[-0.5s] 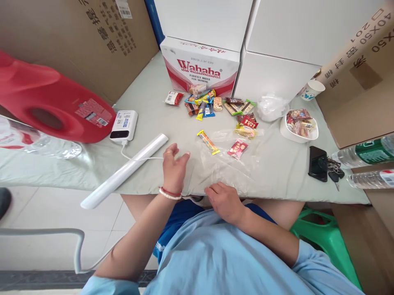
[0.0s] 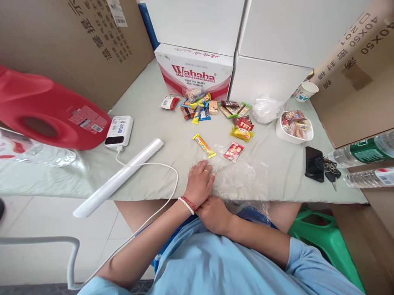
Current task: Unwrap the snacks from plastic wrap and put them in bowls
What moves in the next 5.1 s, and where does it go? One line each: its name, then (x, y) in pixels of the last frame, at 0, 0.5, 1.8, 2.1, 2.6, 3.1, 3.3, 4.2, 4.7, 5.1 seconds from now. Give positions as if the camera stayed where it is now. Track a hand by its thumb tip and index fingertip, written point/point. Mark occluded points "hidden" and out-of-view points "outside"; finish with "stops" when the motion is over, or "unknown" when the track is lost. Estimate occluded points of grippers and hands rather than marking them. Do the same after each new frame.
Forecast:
clear plastic wrap: (239, 182) (233, 177) (210, 172) stops
yellow-orange snack bar: (204, 146) (204, 146) (204, 146) (204, 146) (203, 146) (211, 124) (210, 162) (207, 180) stops
yellow and blue snack bar: (199, 100) (199, 100) hidden (196, 102) (196, 131) (211, 101) (196, 146) (211, 160) (209, 179) (208, 163)
yellow snack bar: hidden hidden hidden (198, 106) (199, 137) (215, 109) (205, 154) (213, 162) (212, 182) (212, 168)
left hand: (213, 174)/(213, 168) (211, 176)/(206, 162) (196, 174)/(193, 160) (196, 174)/(193, 160) (197, 177)/(193, 162) stops
right hand: (196, 210)/(192, 208) (214, 196)/(209, 199) unknown

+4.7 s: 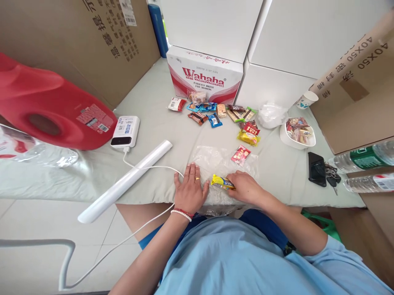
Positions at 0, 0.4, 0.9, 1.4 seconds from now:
yellow and blue snack bar: (223, 182) (223, 165) (223, 162) (227, 167)
yellow snack bar: (222, 184) (222, 171) stops
right hand: (230, 190)/(230, 185) (225, 174)/(226, 168) (228, 167)/(226, 163) (232, 171)/(229, 169)

